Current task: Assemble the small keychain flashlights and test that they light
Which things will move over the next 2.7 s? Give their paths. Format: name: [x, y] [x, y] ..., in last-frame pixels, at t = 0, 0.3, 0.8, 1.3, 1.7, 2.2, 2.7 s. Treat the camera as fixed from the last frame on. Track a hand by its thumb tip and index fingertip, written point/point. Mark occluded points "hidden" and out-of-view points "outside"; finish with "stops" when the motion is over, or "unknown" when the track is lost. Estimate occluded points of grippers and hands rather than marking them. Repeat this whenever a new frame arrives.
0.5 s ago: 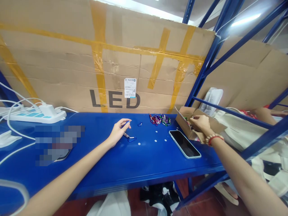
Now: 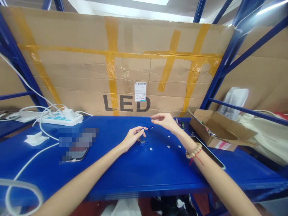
blue mini flashlight: [141, 129] [139, 129] [142, 132] [144, 135] [141, 133] [142, 132] [142, 138]
left hand: [146, 129]/[148, 130] [145, 129]/[147, 130] [145, 133]/[147, 130] [145, 136]/[150, 132] [145, 132]/[148, 129] [146, 132]/[146, 134] [145, 139]/[143, 140]
right hand: [153, 122]/[151, 119] [147, 129]/[145, 126] [145, 132]/[145, 133] [146, 135]/[148, 142] [145, 131]/[147, 137] [146, 132]/[144, 132] [145, 137]/[147, 138]

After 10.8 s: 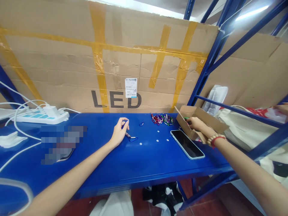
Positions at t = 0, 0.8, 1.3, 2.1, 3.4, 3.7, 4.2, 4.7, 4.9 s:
blue mini flashlight: [124, 122] [125, 122] [122, 123] [123, 129] [126, 136] stops
red mini flashlight: hidden [176, 109] [130, 120] [138, 124] [133, 127] [132, 127] [131, 123] stops
left hand: [130, 121]/[129, 121] [130, 122]/[129, 122] [125, 118]/[126, 123] [130, 129]/[134, 128] [132, 127]/[134, 125] [133, 126]/[133, 126] [132, 125]/[132, 123] [132, 125]/[131, 123] [133, 125]/[132, 125]

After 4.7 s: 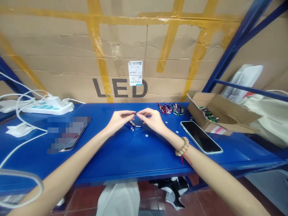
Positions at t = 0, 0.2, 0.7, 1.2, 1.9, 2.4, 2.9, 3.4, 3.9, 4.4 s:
red mini flashlight: [135, 113] [134, 114] [136, 113] [137, 112] [134, 114] [136, 116] [136, 114] [135, 115] [133, 118] [131, 120]
left hand: [137, 115]/[136, 113] [138, 116]/[137, 115] [139, 115]/[138, 114] [138, 114]/[137, 113] [136, 113]/[136, 113] [137, 115]/[138, 112] [138, 117]/[138, 111] [138, 119]/[135, 111] [138, 122]/[137, 119] [141, 121]/[140, 119]
right hand: [137, 115]/[137, 115] [137, 115]/[136, 115] [137, 116]/[137, 115] [138, 114]/[139, 112] [136, 122]/[132, 112] [135, 120]/[136, 123] [137, 116]/[138, 121] [137, 117]/[136, 120] [138, 118]/[136, 121] [193, 91]/[194, 86]

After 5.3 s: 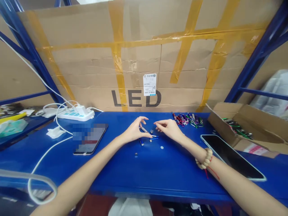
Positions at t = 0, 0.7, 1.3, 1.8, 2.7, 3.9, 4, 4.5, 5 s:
blue mini flashlight: [141, 142] [141, 142] [147, 131] [149, 131] [148, 128] [149, 129] [148, 129] [148, 127] [150, 130]
left hand: [151, 138]/[149, 121] [138, 137]/[145, 133] [150, 134]/[151, 132] [153, 133]/[152, 131] [150, 129]/[151, 127] [152, 131]/[153, 127] [151, 129]/[153, 126] [151, 127]/[153, 125] [153, 129]/[154, 130]
right hand: [155, 125]/[152, 126] [131, 158]/[128, 157] [152, 126]/[151, 126] [151, 129]/[151, 129] [152, 141]/[150, 140] [155, 127]/[153, 127] [158, 123]/[156, 123] [156, 131]/[158, 131] [156, 128]/[155, 128]

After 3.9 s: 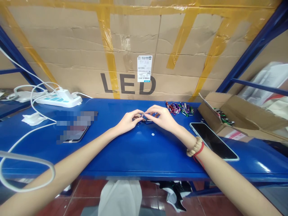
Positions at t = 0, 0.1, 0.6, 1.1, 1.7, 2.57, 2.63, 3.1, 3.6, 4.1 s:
blue mini flashlight: [140, 115] [139, 115] [139, 113] [141, 115] [141, 117] [141, 118] [140, 117] [139, 118] [140, 122] [140, 122]
left hand: [144, 118]/[145, 115] [143, 116]/[145, 114] [143, 114]/[146, 113] [145, 116]/[146, 117] [144, 118]/[143, 119] [145, 119]/[148, 118] [144, 118]/[147, 118] [145, 119]/[146, 122] [145, 123]/[143, 125] [146, 124]/[143, 126]
right hand: [147, 114]/[145, 114] [150, 110]/[149, 110] [148, 118]/[150, 119] [148, 115]/[147, 115] [145, 116]/[145, 115] [145, 116]/[150, 126] [144, 116]/[149, 124] [146, 119]/[147, 119] [145, 122]/[147, 124] [144, 122]/[148, 127]

